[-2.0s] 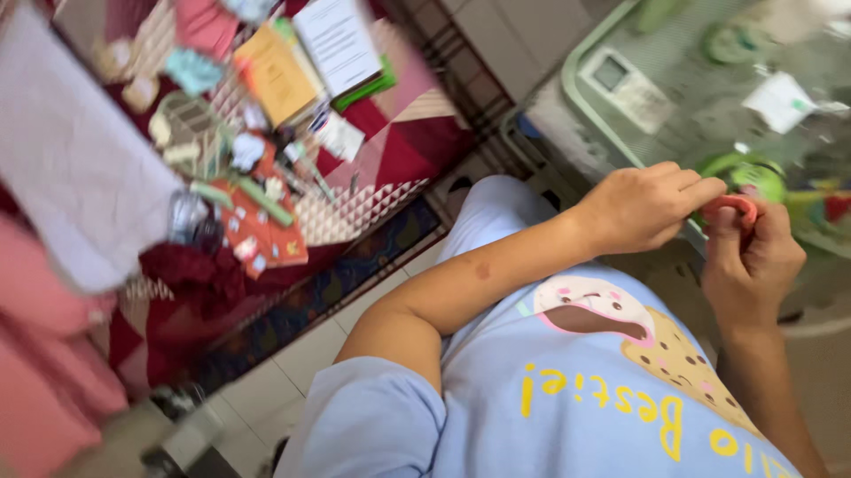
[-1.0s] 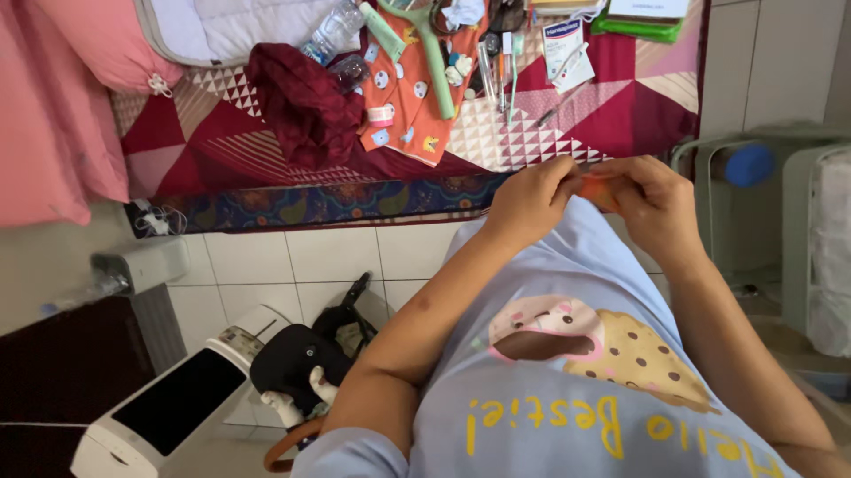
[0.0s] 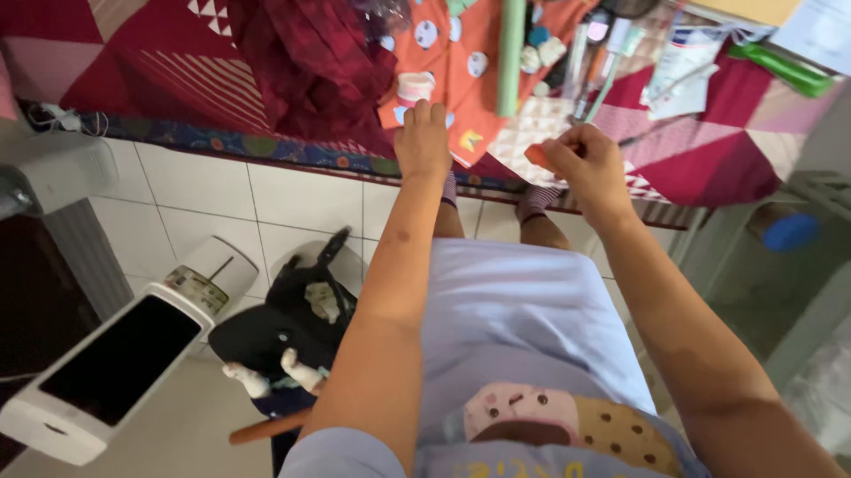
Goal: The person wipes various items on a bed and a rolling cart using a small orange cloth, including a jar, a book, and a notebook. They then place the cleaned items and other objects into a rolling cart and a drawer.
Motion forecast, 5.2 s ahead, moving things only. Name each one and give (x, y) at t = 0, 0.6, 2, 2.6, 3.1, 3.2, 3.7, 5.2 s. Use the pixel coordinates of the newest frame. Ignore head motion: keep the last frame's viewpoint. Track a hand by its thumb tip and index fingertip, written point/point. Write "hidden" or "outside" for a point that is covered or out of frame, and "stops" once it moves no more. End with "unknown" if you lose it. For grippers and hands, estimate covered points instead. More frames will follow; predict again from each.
small orange cloth: (540, 157) (460, 23) outside outside outside outside outside (740, 240)
small jar with pink lid: (415, 88) (427, 83) outside outside outside outside outside hidden
left hand: (441, 134)/(442, 115) (425, 96)/(417, 83) outside outside outside outside outside (636, 209)/(633, 201)
right hand: (545, 144)/(553, 146) outside outside outside outside outside outside (760, 215)/(762, 205)

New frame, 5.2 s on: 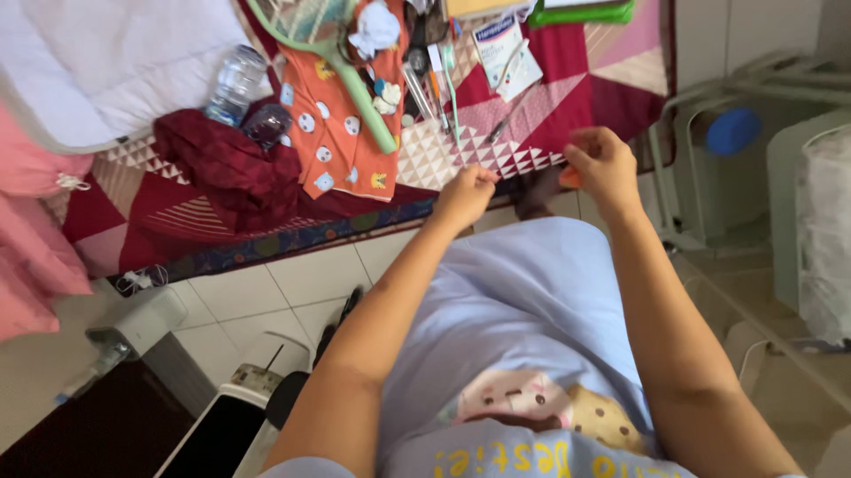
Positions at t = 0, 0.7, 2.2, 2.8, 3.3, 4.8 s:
small orange cloth: (569, 177) (522, 85) outside outside outside (525, 209)
Hansaplast plaster packet: (507, 56) (500, 58) outside outside outside hidden
left hand: (492, 185)/(493, 180) (494, 73)/(482, 73) outside outside outside (447, 191)/(447, 181)
right hand: (568, 151)/(572, 142) (517, 64)/(531, 60) outside outside outside (518, 182)/(526, 179)

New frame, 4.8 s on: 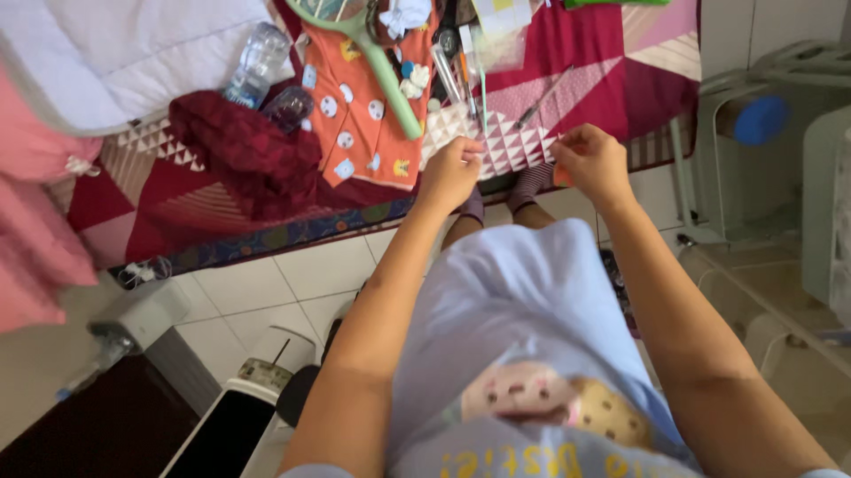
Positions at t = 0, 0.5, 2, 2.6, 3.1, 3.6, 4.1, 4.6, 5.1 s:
small orange cloth: (561, 175) (506, 86) (479, 78) hidden hidden (552, 129) (666, 292) (810, 467) outside
white and yellow flat packet: (503, 27) (499, 17) (461, 39) (477, 44) (481, 33) (440, 78) (633, 284) outside outside
bunch of toothbrush, pens and cosmetic sticks: (464, 77) (464, 77) (476, 66) (469, 101) (518, 82) (555, 108) (665, 267) outside outside
black round-faced watch: hidden hidden hidden hidden hidden hidden (750, 332) outside outside
black square-faced watch: hidden hidden hidden hidden hidden (442, 32) (701, 203) outside outside
left hand: (480, 158)/(480, 147) (483, 21)/(465, 13) (458, 46)/(446, 33) (474, 43)/(464, 22) (477, 33)/(467, 19) (443, 65)/(440, 63) (634, 258)/(610, 227) outside outside
right hand: (555, 147)/(563, 145) (506, 62)/(517, 62) (464, 75)/(486, 64) (459, 70)/(474, 70) (506, 84)/(507, 83) (550, 104)/(542, 106) (685, 253)/(666, 254) outside outside

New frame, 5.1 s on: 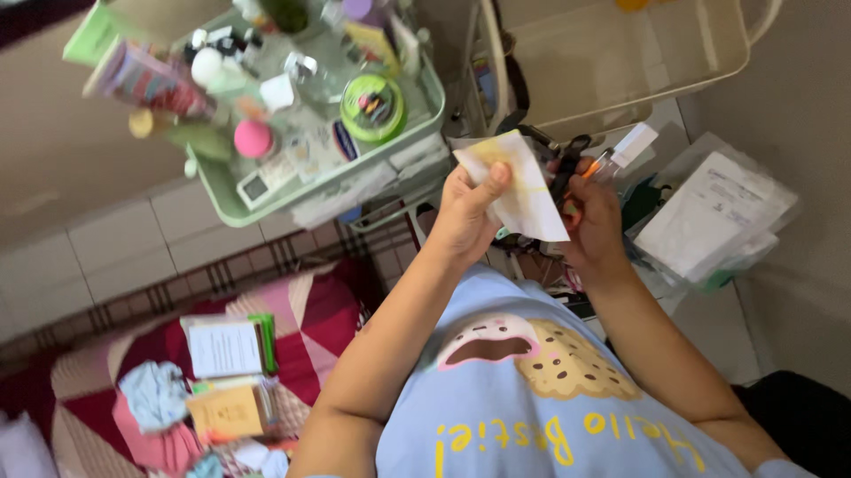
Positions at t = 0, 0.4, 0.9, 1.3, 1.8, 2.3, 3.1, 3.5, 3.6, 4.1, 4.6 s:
small orange cloth: (572, 215) (620, 103) (652, 58) outside hidden hidden hidden hidden hidden hidden hidden
white and yellow flat packet: (516, 185) (538, 68) (557, 24) outside outside (538, 6) (542, 51) (557, 48) (559, 46) (576, 36) (597, 49)
bunch of toothbrush, pens and cosmetic sticks: (608, 165) (675, 30) outside outside outside outside outside outside (581, 24) (697, 14) outside
black round-faced watch: (564, 170) (610, 81) (614, 54) outside outside (601, 39) (529, 31) stops
black square-faced watch: (529, 137) (553, 7) hidden hidden hidden outside (527, 3) (541, 1) outside outside (576, 1)
left hand: (502, 170)/(516, 155) (531, 47)/(541, 39) (561, 1)/outside outside outside outside (530, 39)/(520, 27) (544, 35)/(536, 17) (546, 33)/(539, 14) (567, 21)/(560, 0) (595, 30)/(590, 14)
right hand: (575, 178)/(573, 171) (632, 65)/(646, 55) (665, 18)/(676, 14) outside outside (589, 7)/(586, 7) (525, 6)/outside (571, 39)/(575, 39) (593, 60)/(595, 54) (675, 62)/(665, 56) (593, 3)/(570, 29)

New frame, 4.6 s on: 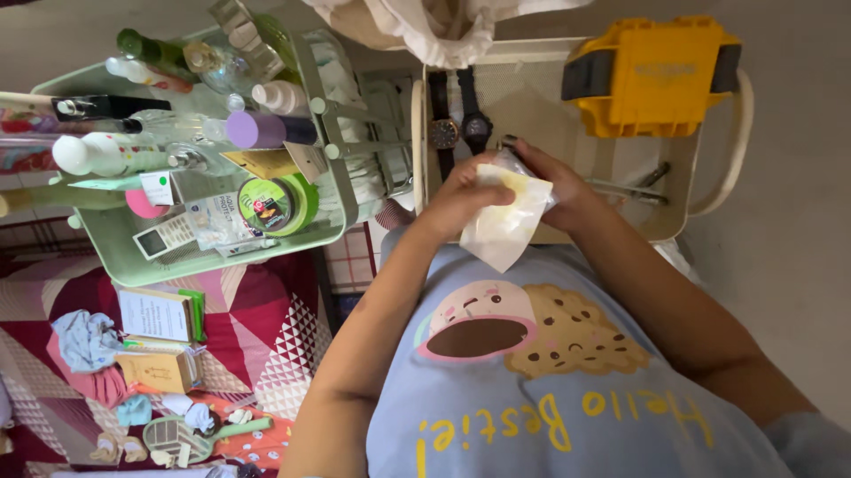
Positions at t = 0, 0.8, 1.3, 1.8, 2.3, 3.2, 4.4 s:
small orange cloth: hidden hidden (530, 178) hidden hidden hidden (268, 350)
white and yellow flat packet: (505, 215) (494, 210) (494, 181) (525, 210) (606, 184) (622, 160) hidden
bunch of toothbrush, pens and cosmetic sticks: (629, 190) (629, 190) (629, 190) (629, 190) (619, 198) (602, 212) hidden
black square-faced watch: (507, 143) (502, 119) (503, 121) (503, 121) (503, 121) (503, 121) hidden
left hand: (508, 196)/(513, 169) (490, 192)/(486, 179) (482, 182)/(471, 150) (483, 194)/(503, 174) (495, 196)/(509, 178) (542, 222)/(569, 209) (256, 345)/(265, 334)
right hand: (527, 146)/(498, 164) (496, 136)/(505, 87) (509, 187)/(506, 171) (549, 212)/(537, 197) (620, 188)/(614, 187) (641, 209)/(630, 179) (258, 356)/(254, 343)

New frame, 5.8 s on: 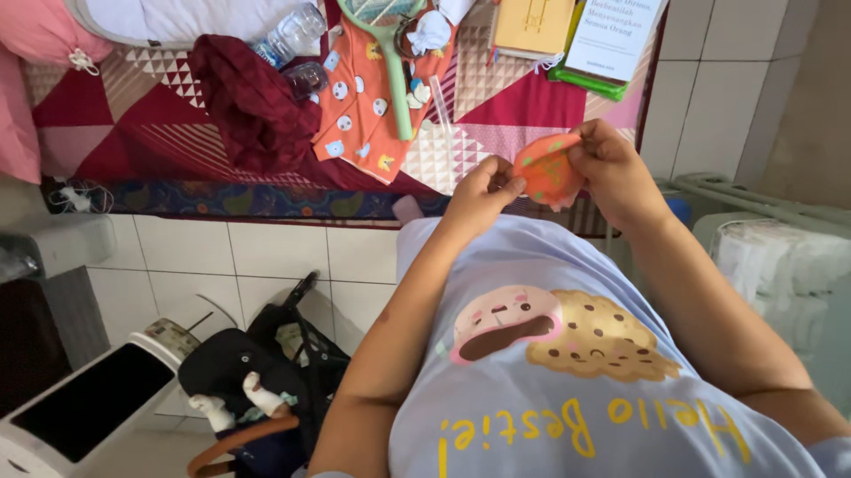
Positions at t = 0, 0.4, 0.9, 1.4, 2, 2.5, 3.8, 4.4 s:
small orange cloth: (549, 169) (468, 157) (479, 212) (523, 241) (509, 184) (616, 76) (640, 208) (549, 403)
white book stacked with green packet: (613, 35) (613, 35) (613, 35) (613, 35) (613, 35) (613, 35) (617, 230) (543, 342)
left hand: (519, 180)/(512, 182) (442, 154)/(438, 177) (460, 197)/(467, 193) (509, 217)/(502, 215) (488, 167)/(480, 168) (554, 85)/(549, 90) (592, 232)/(598, 213) (525, 332)/(532, 310)
right hand: (571, 151)/(565, 146) (485, 139)/(482, 137) (500, 206)/(499, 199) (553, 237)/(547, 231) (538, 178)/(535, 169) (635, 73)/(633, 70) (653, 199)/(691, 177) (582, 395)/(577, 359)

